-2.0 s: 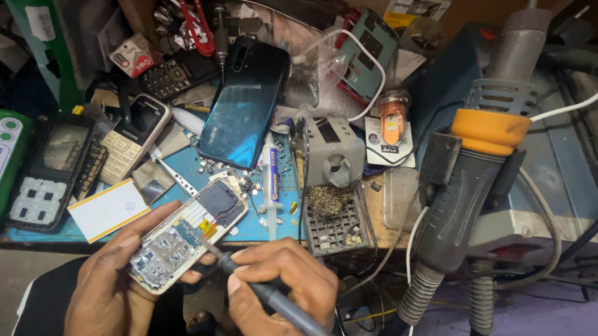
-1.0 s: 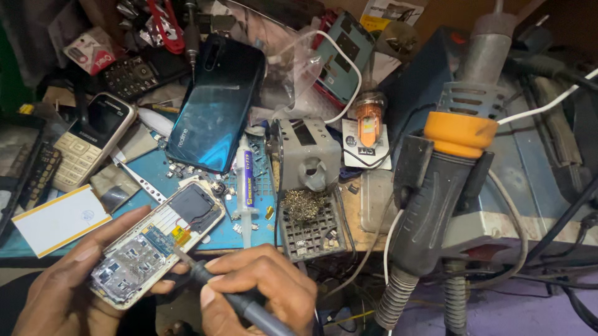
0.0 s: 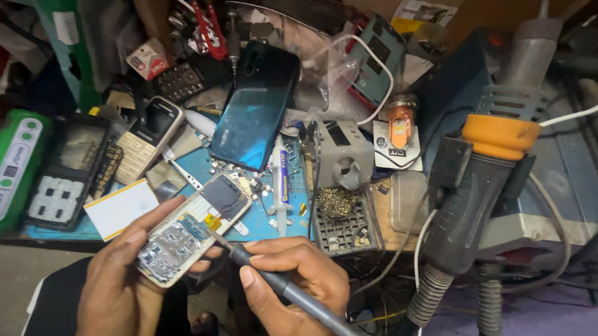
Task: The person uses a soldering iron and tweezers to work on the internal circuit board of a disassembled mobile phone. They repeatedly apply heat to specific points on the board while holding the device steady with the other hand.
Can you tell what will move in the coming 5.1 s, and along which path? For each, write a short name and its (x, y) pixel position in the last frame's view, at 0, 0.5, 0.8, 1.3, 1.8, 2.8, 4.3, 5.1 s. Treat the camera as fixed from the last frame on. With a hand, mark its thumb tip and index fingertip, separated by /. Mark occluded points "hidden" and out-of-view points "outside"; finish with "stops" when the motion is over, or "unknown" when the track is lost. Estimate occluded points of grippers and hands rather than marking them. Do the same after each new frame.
disassembled white phone with exposed circuit board: (193, 230) (185, 228) (181, 233) (165, 233) (176, 246) (206, 264) (138, 232) (180, 211)
grey soldering iron: (285, 286) (292, 273) (298, 272) (327, 269) (382, 265) (403, 251) (357, 224) (357, 224)
metal tweezers: (185, 175) (185, 175) (185, 175) (185, 175) (185, 175) (185, 175) hidden (219, 198)
left hand: (136, 228)/(178, 203) (127, 231)/(170, 200) (127, 232)/(162, 205) (101, 233)/(148, 202) (116, 242)/(160, 217) (158, 245)/(191, 240) (105, 223)/(142, 219) (121, 210)/(163, 182)
right hand: (247, 269)/(257, 262) (265, 259)/(270, 250) (270, 257)/(279, 248) (311, 280)/(327, 273) (370, 265)/(383, 260) (379, 209)/(388, 196) (246, 219)/(240, 198) (250, 234)/(253, 221)

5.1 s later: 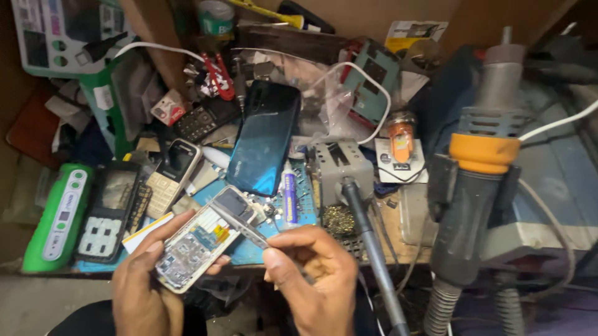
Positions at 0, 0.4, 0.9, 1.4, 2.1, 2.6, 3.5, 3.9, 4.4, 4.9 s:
disassembled white phone with exposed circuit board: (205, 239) (206, 238) (207, 238) (210, 238) (217, 238) stops
metal tweezers: (239, 225) (278, 260) (270, 268) (266, 272) (280, 261) (279, 263) (271, 271) (266, 275) (261, 283) (260, 276)
left hand: (153, 243)/(188, 213) (152, 242)/(187, 215) (153, 241)/(190, 215) (159, 240)/(194, 215) (167, 239)/(203, 217) (164, 238)/(201, 216) (165, 239)/(200, 215) stops
right hand: (270, 256)/(273, 244) (265, 257)/(280, 254) (248, 260)/(252, 246) (236, 261)/(247, 247) (248, 260)/(254, 245) (250, 255)/(258, 246) (242, 259)/(248, 250) (239, 260)/(244, 250) (232, 263)/(239, 251) (232, 259)/(240, 251)

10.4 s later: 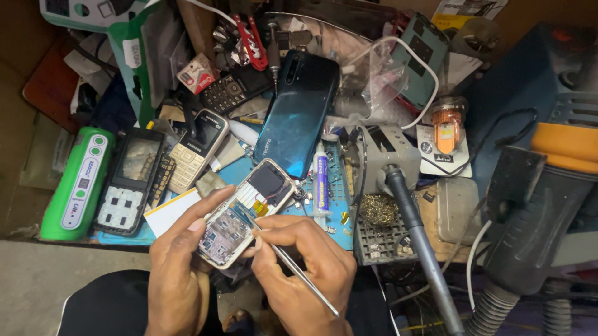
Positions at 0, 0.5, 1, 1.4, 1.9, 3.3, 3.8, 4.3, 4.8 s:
metal tweezers: (294, 268) (299, 271) (299, 272) (290, 280) (292, 271) (295, 275) (296, 275) (312, 267) (303, 269)
right hand: (261, 241)/(266, 234) (262, 241)/(269, 234) (262, 241)/(270, 235) (259, 242)/(269, 235) (258, 240)/(267, 235) (260, 243)/(267, 235) (260, 242)/(265, 235) (270, 236)/(280, 232) (264, 243)/(269, 237)

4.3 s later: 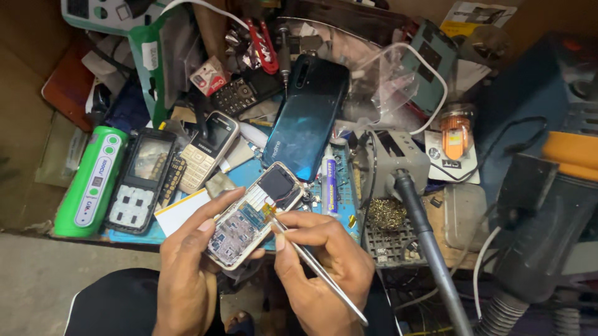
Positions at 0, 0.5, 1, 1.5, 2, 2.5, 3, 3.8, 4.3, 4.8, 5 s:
disassembled white phone with exposed circuit board: (254, 216) (253, 218) (254, 218) (223, 213) (207, 213) (227, 218) (251, 229) stops
grey soldering iron: (426, 237) (426, 237) (426, 237) (426, 237) (426, 237) (426, 237) (426, 237) (445, 266) (448, 247) (434, 263) (429, 280)
metal tweezers: (318, 270) (309, 271) (306, 275) (329, 260) (300, 222) (247, 176) stops
grey soldering iron stand with brass wool: (395, 194) (395, 194) (395, 194) (395, 194) (395, 194) (395, 194) (395, 194) (395, 219) (395, 200) stops
left hand: (203, 220)/(239, 194) (200, 218)/(239, 195) (206, 218)/(239, 195) (175, 222)/(205, 190) (151, 225)/(186, 188) (175, 226)/(208, 192) (199, 225)/(238, 199) (198, 221)/(238, 197) (197, 221)/(238, 198) (196, 222)/(238, 200) (197, 226)/(237, 201)
right hand: (278, 238)/(288, 234) (271, 244)/(277, 238) (270, 243)/(278, 239) (296, 234)/(301, 222) (287, 231)/(291, 191) (309, 240)/(303, 208) (393, 289)/(417, 240) (428, 258)/(429, 223) (431, 236)/(439, 203) (427, 286)/(437, 255) (419, 287)/(428, 269)

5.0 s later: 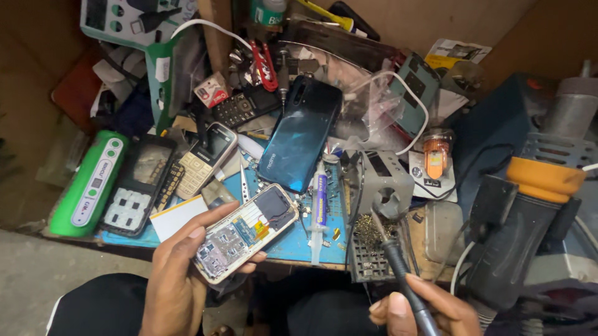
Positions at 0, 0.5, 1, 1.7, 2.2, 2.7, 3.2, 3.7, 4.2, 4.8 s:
grey soldering iron: (409, 289) (418, 303) (395, 321) (317, 293) (337, 284) (334, 282) (326, 283) stops
right hand: (401, 297)/(410, 281) (419, 304)/(405, 293) (383, 314)/(400, 312) (291, 271)/(295, 255) (299, 261)/(306, 243) (291, 261)/(290, 246) (277, 258)/(286, 249) stops

